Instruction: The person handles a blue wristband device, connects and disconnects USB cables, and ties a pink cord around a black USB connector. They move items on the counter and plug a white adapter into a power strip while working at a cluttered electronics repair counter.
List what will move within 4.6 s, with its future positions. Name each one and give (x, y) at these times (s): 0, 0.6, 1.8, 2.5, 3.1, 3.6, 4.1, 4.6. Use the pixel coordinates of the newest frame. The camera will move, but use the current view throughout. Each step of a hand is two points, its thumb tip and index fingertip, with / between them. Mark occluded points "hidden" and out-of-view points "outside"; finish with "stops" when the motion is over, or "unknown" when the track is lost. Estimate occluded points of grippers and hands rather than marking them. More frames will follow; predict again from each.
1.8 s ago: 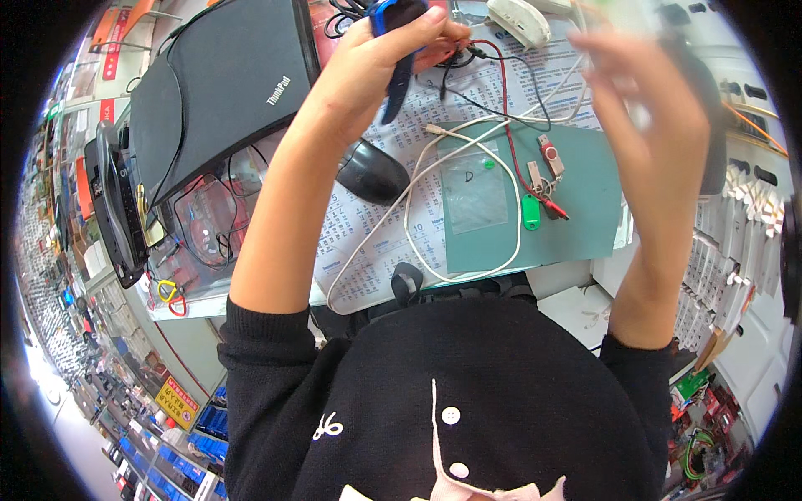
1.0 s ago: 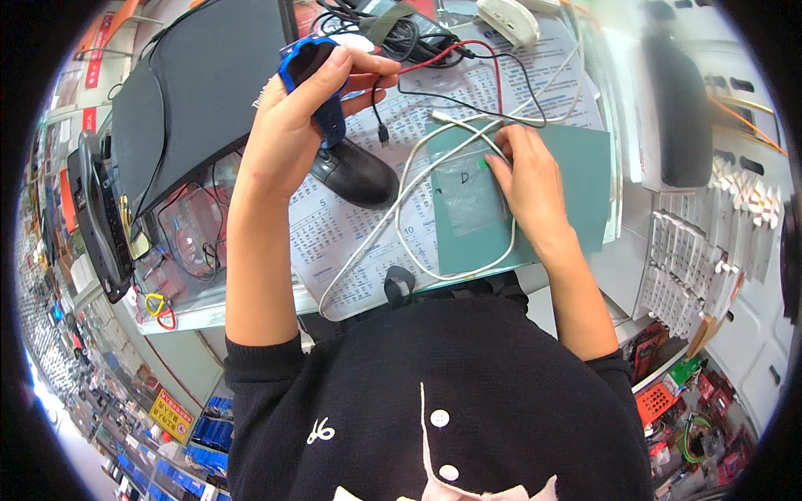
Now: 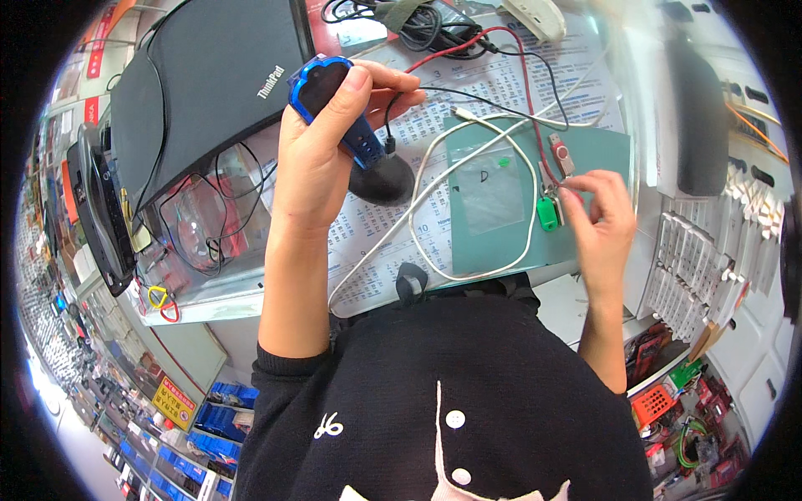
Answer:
blue smartwatch: (323, 90) (365, 107) (382, 141) (153, 313) (338, 292) (376, 236) (430, 207) (281, 298)
long white cable: (409, 213) (409, 213) (409, 213) (438, 211) (749, 240) (630, 180) (537, 127) (537, 127)
white USB charging cable: (424, 250) (419, 229) (431, 254) stops
thin black micro-USB cable: (445, 91) (466, 99) (450, 82) stops
left hand: (360, 67)/(401, 80) (392, 98)/(418, 106) (446, 149)/(447, 126) (135, 307)/(153, 280) (383, 319)/(397, 272) (415, 248)/(411, 230) (460, 219)/(450, 202) (304, 320)/(304, 297)
right hand: (564, 194)/(569, 179) (476, 186)/(481, 171) (509, 201)/(509, 174) (463, 207)/(457, 198) unknown

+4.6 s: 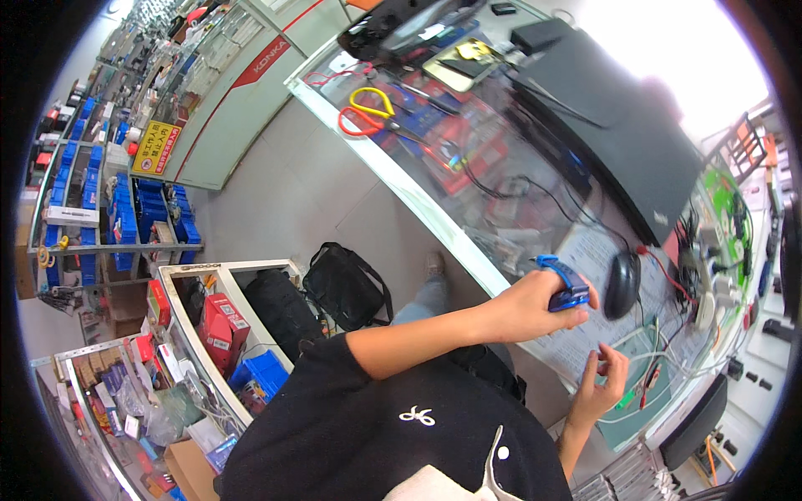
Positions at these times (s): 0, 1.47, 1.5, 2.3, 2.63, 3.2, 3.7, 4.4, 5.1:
blue smartwatch: (566, 288) (353, 129) (346, 127) (553, 240) stops
black multi-head USB cable with pink cord: hidden outside outside (679, 412) (676, 395) (653, 421) (623, 443) (625, 438) (623, 447)
left hand: (581, 319)/(584, 307) (374, 125)/(372, 124) (370, 123)/(369, 122) (541, 265)/(563, 237) (648, 347)/(665, 335) (655, 411)/(648, 410) (630, 425)/(621, 434) (624, 433)/(632, 425) (618, 446)/(631, 442)
right hand: (590, 354)/(599, 343) outside/(448, 1) (493, 7)/(474, 7) (687, 423)/(665, 416) (677, 409)/(650, 397) (654, 432)/(655, 421) (623, 458)/(625, 451) (618, 454)/(622, 457) (612, 447)/(624, 455)

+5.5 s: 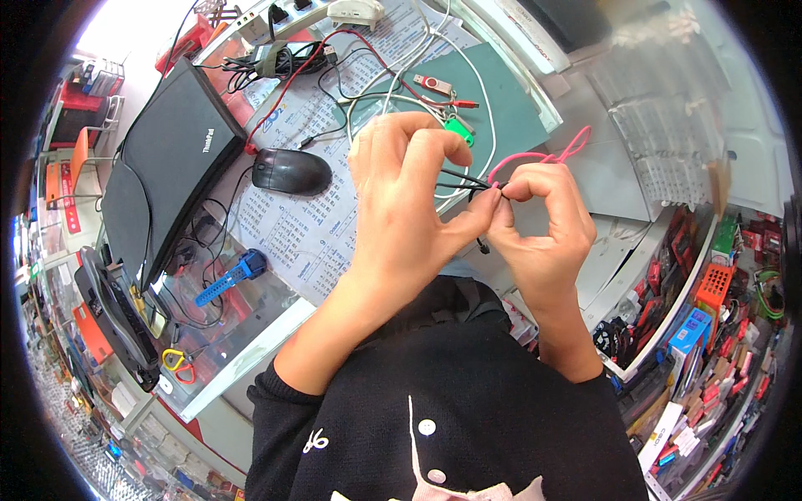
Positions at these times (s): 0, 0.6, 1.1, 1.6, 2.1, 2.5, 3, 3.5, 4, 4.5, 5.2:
black multi-head USB cable with pink cord: (490, 185) (500, 191) (500, 187) (487, 173) (538, 178) (487, 172) (455, 172) (449, 144) (405, 130) (374, 107) (388, 196)
left hand: (467, 179)/(458, 161) (475, 192)/(479, 179) (475, 182)/(473, 173) (458, 176)/(467, 168) (471, 190)/(464, 147) (436, 180)/(433, 172) (407, 161)/(402, 155) (426, 176)/(398, 145) (401, 161)/(380, 143) (369, 126)/(355, 120) (389, 164)/(402, 171)
right hand: (498, 200)/(514, 188) (492, 200)/(512, 187) (492, 193)/(516, 188) (487, 188)/(500, 173) (533, 185)/(551, 172) (494, 182)/(496, 163) (465, 173)/(463, 159) (480, 146)/(470, 126) (464, 186)/(471, 163) (498, 185)/(477, 177) (573, 142)/(567, 124)

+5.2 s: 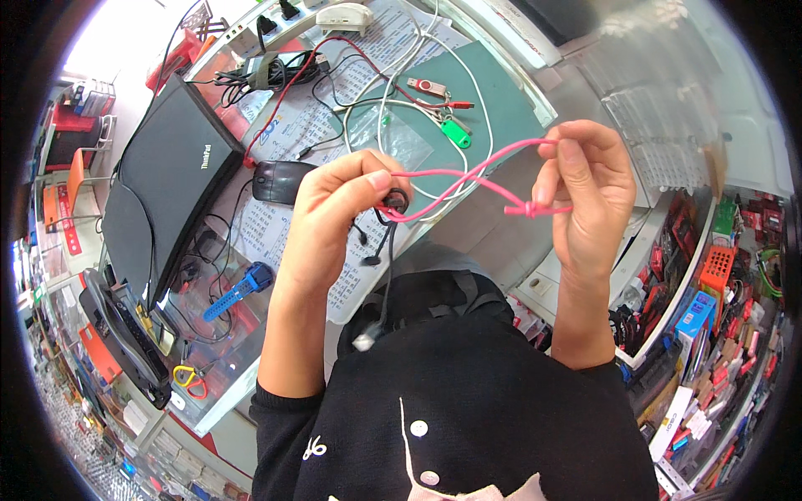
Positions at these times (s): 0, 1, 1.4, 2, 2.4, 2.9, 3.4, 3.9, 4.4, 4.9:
black multi-head USB cable with pink cord: (392, 204) (476, 170) (364, 173) (369, 178) (375, 150) (390, 142) (376, 146) (364, 150) (354, 158) (364, 156)
left hand: (391, 172)/(404, 178) (487, 211)/(485, 181) (455, 220)/(456, 197) (438, 239)/(434, 218) (415, 225)/(415, 201) (420, 215)/(418, 203) (424, 211)/(421, 206) (413, 212)/(402, 203) (377, 202)/(373, 196) (397, 228)/(386, 228)
right hand: (570, 140)/(564, 122) (530, 99)/(529, 77) (494, 205)/(489, 193) (465, 237)/(465, 227) (444, 224)/(444, 216) (447, 222)/(444, 211) (448, 217)/(452, 201) (448, 221)/(452, 211) (440, 205)/(436, 207) (460, 193)/(451, 186)

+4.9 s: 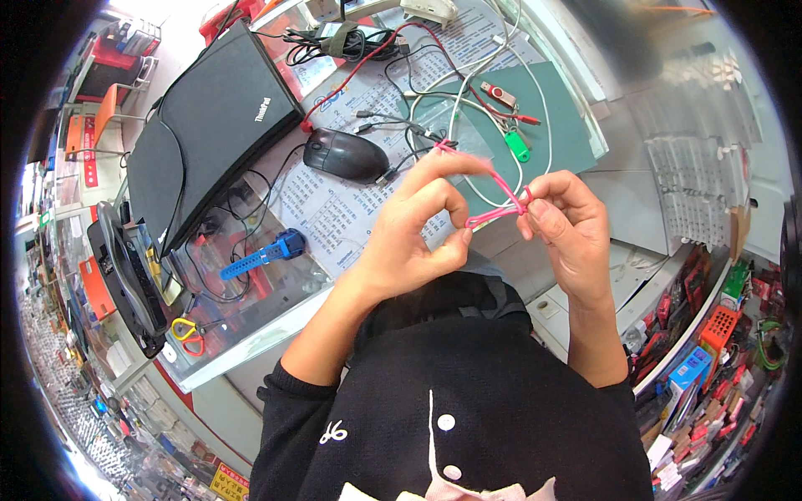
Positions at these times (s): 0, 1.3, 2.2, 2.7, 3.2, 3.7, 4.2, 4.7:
black multi-head USB cable with pink cord: (446, 147) (448, 187) (533, 236) (671, 303) (694, 260) (712, 269) (706, 256) (694, 249)
left hand: (464, 225)/(453, 223) (356, 168)/(374, 175) (506, 263)/(538, 170) (601, 352)/(614, 338) (687, 272)/(688, 258) (711, 264)/(704, 276) (698, 253)/(708, 248) (689, 242)/(699, 236)
right hand: (531, 205)/(522, 196) (656, 174)/(635, 187) (529, 250)/(503, 258) (660, 310)/(648, 300) (697, 271)/(695, 263) (716, 279)/(709, 274) (712, 265)/(707, 251) (691, 256)/(694, 248)

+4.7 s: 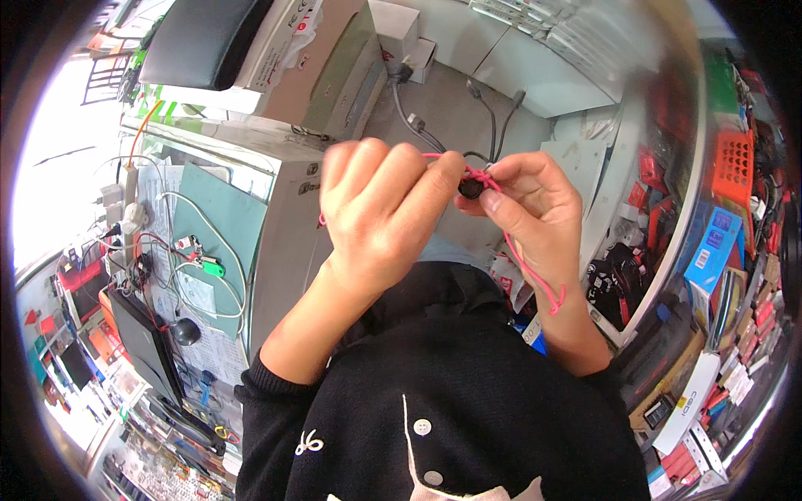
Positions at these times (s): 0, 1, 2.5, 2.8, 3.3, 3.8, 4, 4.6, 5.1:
black multi-head USB cable with pink cord: (475, 183) (265, 309) (191, 388) (193, 367) (200, 373) (189, 378) (192, 376) (190, 385) (199, 388)
left hand: (438, 187)/(446, 161) (280, 342)/(262, 334) (195, 390)/(184, 393) (198, 369)/(188, 373) (203, 374)/(194, 375) (195, 379)/(183, 381) (200, 379)/(190, 384) (193, 389)/(179, 384) (197, 393)/(188, 395)
right hand: (487, 194)/(491, 169) (290, 318)/(276, 306) (197, 381)/(184, 382) (200, 361)/(187, 364) (203, 364)/(192, 371) (195, 374)/(181, 378) (199, 373)/(185, 374) (192, 372)/(184, 379) (205, 378)/(195, 381)

